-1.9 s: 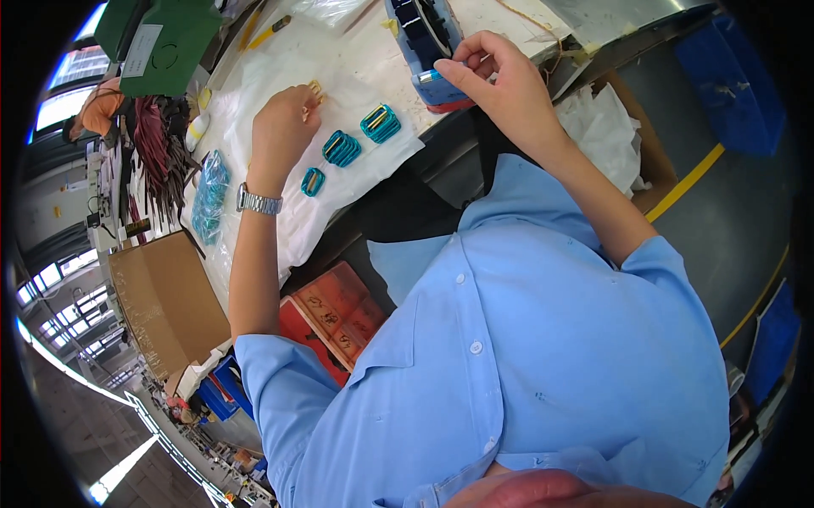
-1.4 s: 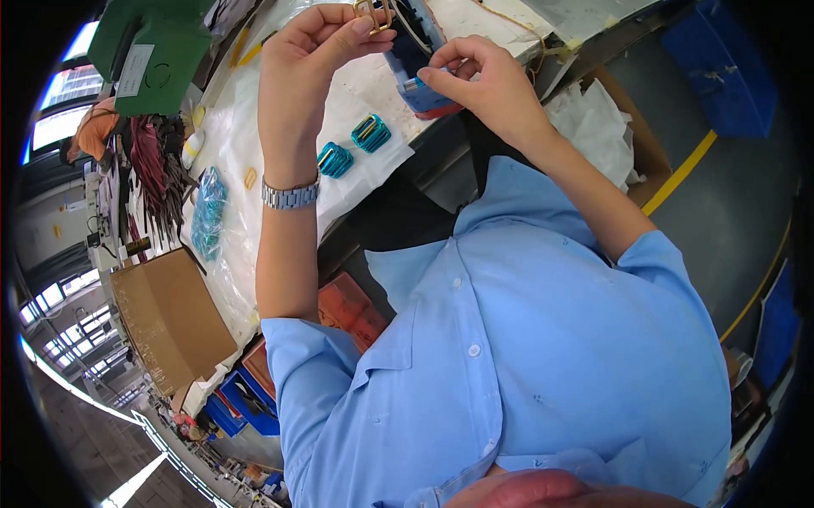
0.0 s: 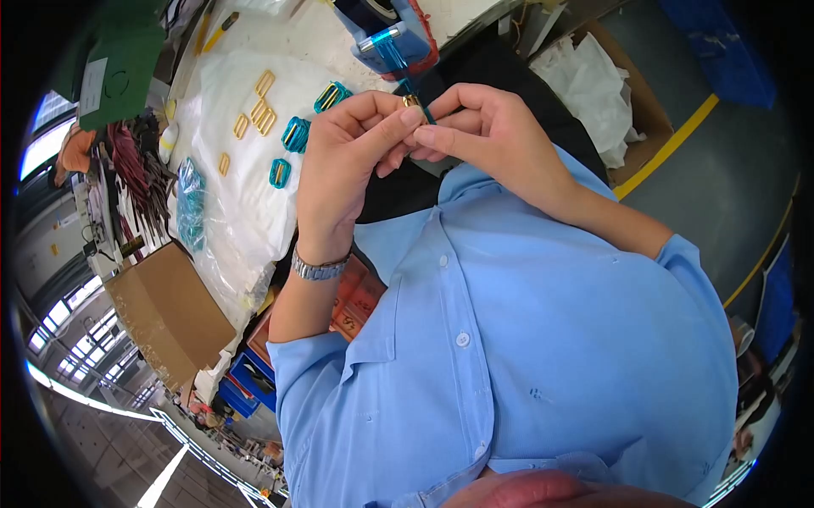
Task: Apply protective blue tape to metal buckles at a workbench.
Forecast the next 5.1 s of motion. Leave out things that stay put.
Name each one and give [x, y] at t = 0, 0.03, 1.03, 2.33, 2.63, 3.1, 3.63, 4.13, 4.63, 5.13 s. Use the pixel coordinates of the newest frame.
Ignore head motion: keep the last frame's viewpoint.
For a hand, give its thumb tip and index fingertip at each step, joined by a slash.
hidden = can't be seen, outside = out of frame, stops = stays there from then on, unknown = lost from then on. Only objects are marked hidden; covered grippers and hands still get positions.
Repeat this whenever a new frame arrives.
gold metal buckle: [412, 105] [412, 105] [413, 111] [405, 98] [399, 81] [395, 88] [398, 78] [403, 71] [402, 143] [366, 183]
left hand: [410, 111]/[416, 119] [411, 112]/[416, 119] [387, 97]/[414, 103] [410, 119]/[404, 115] [400, 70]/[403, 97] [375, 76]/[387, 100] [379, 64]/[381, 89] [407, 98]/[392, 65] [397, 154]/[396, 125] [374, 198]/[358, 175]
right hand: [426, 136]/[431, 132] [424, 134]/[431, 131] [429, 154]/[417, 100] [405, 148]/[404, 134] [411, 121]/[398, 105] [394, 117]/[387, 91] [391, 99]/[389, 73] [400, 84]/[392, 69] [423, 155]/[402, 130] [397, 189]/[358, 159]

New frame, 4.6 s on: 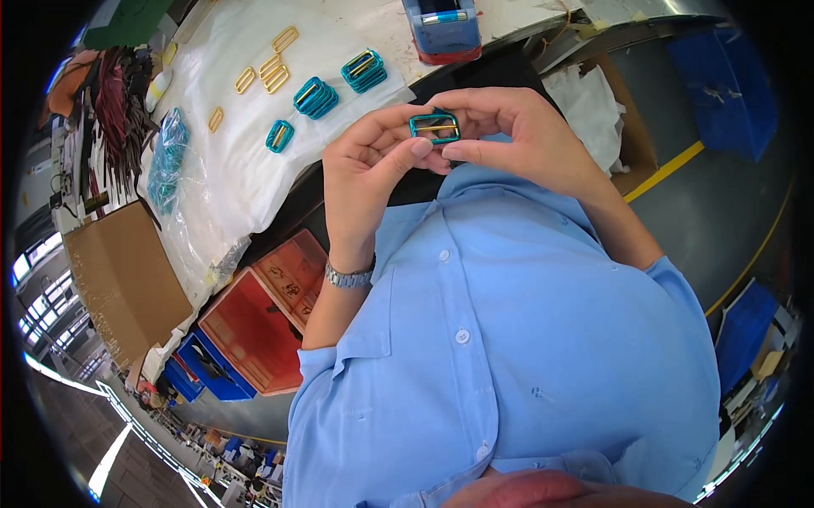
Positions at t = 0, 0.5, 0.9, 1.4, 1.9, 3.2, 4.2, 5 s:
gold metal buckle: [434, 127] [382, 162] [273, 136] stops
gold metal buckle: [276, 79] [276, 79] [276, 79] [276, 79] [275, 73] [427, 99] [450, 109] [448, 104]
left hand: [422, 138]/[425, 109] [382, 180]/[373, 152] [285, 146]/[267, 131] [267, 76]/[265, 71] [273, 90]/[268, 86] [410, 89]/[416, 99] [448, 102]/[446, 113] [438, 92]/[448, 97]
right hand: [452, 144]/[430, 115] [410, 175]/[374, 136] [393, 179]/[367, 136] [479, 31]/[475, 27] [442, 23]/[461, 20] [464, 118]/[459, 132] [457, 138]/[444, 136] [480, 122]/[447, 131]

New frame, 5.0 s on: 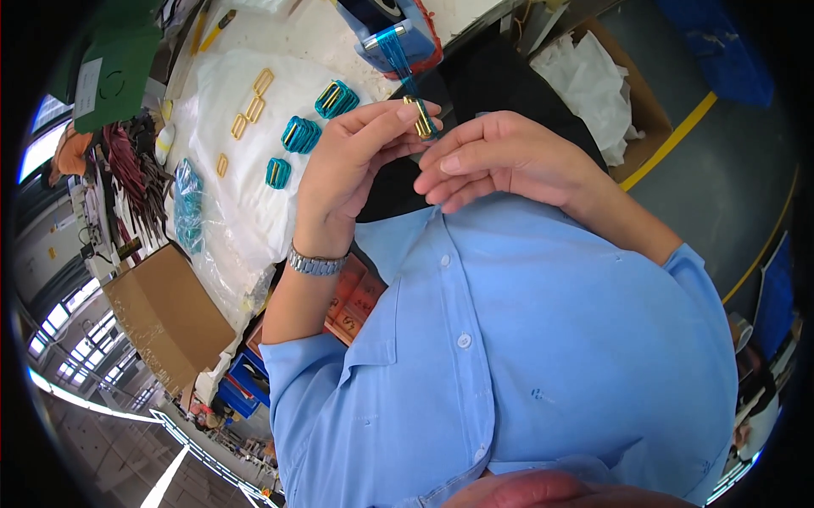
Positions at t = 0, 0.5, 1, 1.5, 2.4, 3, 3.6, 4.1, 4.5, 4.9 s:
gold metal buckle: [421, 117] [416, 110] [415, 94] [416, 102] [393, 90] [397, 73] [431, 111] [403, 162] [270, 179] [273, 171]
left hand: [406, 108]/[423, 108] [392, 89]/[424, 102] [402, 116]/[403, 106] [412, 119]/[410, 107] [370, 68]/[376, 95] [381, 62]/[390, 79] [429, 128]/[423, 97] [406, 177]/[390, 149] [286, 183]/[265, 169] [284, 174]/[267, 163]
right hand: [448, 132]/[423, 145] [417, 143]/[404, 81] [406, 122]/[396, 89] [413, 129]/[401, 116] [396, 120]/[392, 86] [394, 94]/[385, 74] [429, 107]/[422, 115] [415, 144]/[400, 137] [382, 178]/[362, 154] [403, 178]/[389, 165]

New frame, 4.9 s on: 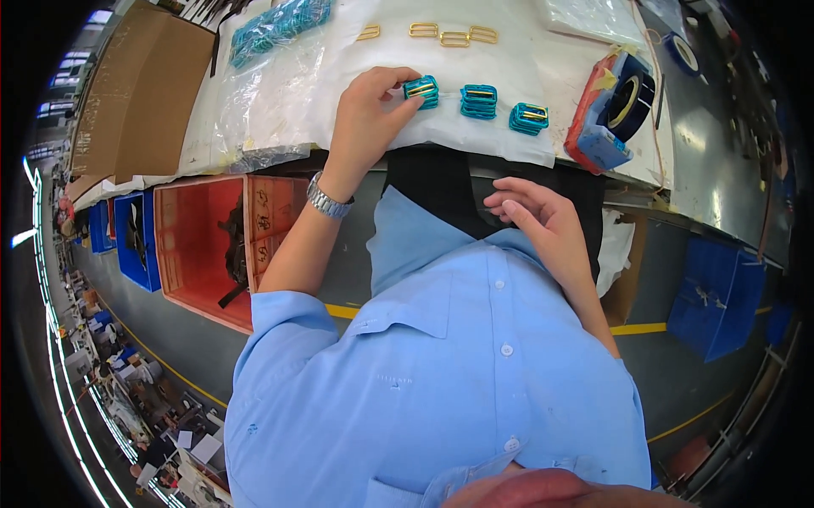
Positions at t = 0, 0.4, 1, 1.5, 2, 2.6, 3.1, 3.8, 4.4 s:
gold metal buckle: [369, 32] [369, 32] [369, 32] [353, 22] [636, 110] [611, 147] [583, 205] [576, 197] [569, 192]
strip of blue tape: hidden hidden hidden hidden hidden [611, 173] [587, 180] [587, 175] [585, 166]
left hand: [417, 100]/[415, 77] [420, 107]/[426, 79] [397, 70]/[401, 53] [353, 22]/[350, 19] [632, 102]/[629, 105] [610, 128]/[607, 133] [582, 200]/[576, 198] [574, 196]/[567, 194] [574, 175]/[568, 188]
right hand: [507, 206]/[497, 185] [505, 208]/[493, 190] [509, 207]/[498, 193] [645, 167]/[638, 162] [599, 136]/[605, 137] [605, 192]/[595, 189] [575, 219]/[560, 207] [569, 214]/[556, 204] [556, 223]/[569, 190]

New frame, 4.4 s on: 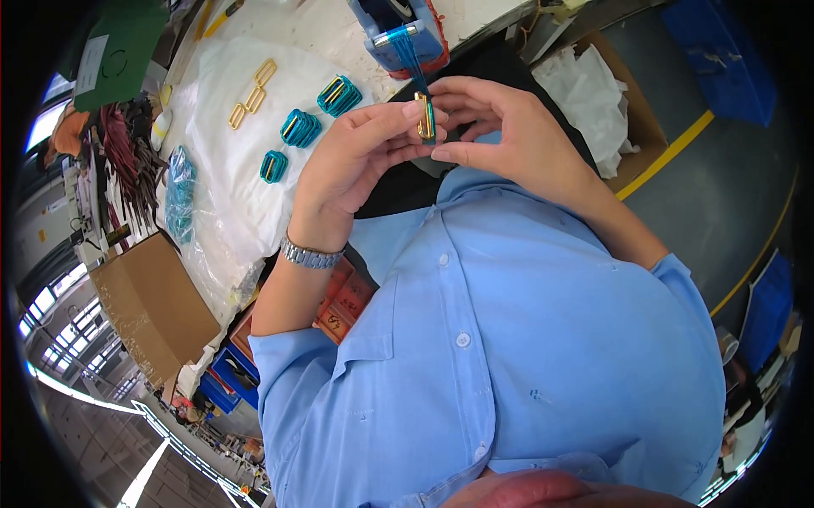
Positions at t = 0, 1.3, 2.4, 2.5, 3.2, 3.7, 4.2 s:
gold metal buckle: [425, 117] [418, 112] [424, 118] [424, 117] [417, 165] [429, 158] [438, 145]
strip of blue tape: [417, 76] [404, 76] [411, 85] [411, 85] [603, 101] [621, 122] [622, 133]
left hand: [407, 101]/[431, 108] [406, 115]/[434, 122] [416, 116]/[448, 134] [417, 116]/[449, 134] [407, 158]/[428, 177] [419, 154]/[440, 166] [429, 141]/[448, 145]
right hand: [441, 155]/[436, 107] [423, 140]/[405, 80] [413, 61]/[392, 68] [411, 59]/[390, 67] [584, 78]/[568, 73] [621, 115]/[617, 119] [613, 93]/[613, 99]

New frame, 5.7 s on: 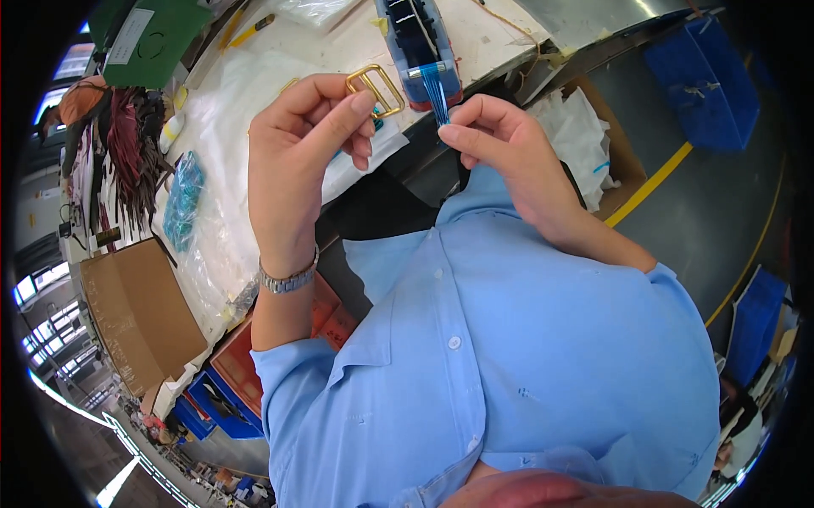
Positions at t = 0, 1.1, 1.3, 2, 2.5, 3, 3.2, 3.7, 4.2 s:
gold metal buckle: [375, 91] [436, 129] [438, 127] [442, 128] [436, 131] [432, 125] [429, 119] [430, 104] [436, 116]
left hand: [364, 93]/[368, 96] [437, 126]/[435, 139] [442, 129]/[437, 139] [437, 127]/[444, 122] [426, 119]/[437, 123] [413, 105]/[431, 116] [410, 100]/[429, 109] [423, 135]/[416, 117] [432, 140]/[431, 130]
right hand: [449, 128]/[450, 132] [442, 151]/[435, 146] [441, 150]/[435, 141] [446, 148]/[440, 140] [468, 156]/[444, 148] [441, 151]/[425, 97] [431, 148]/[412, 102] [428, 121]/[425, 108] [431, 130]/[435, 138]

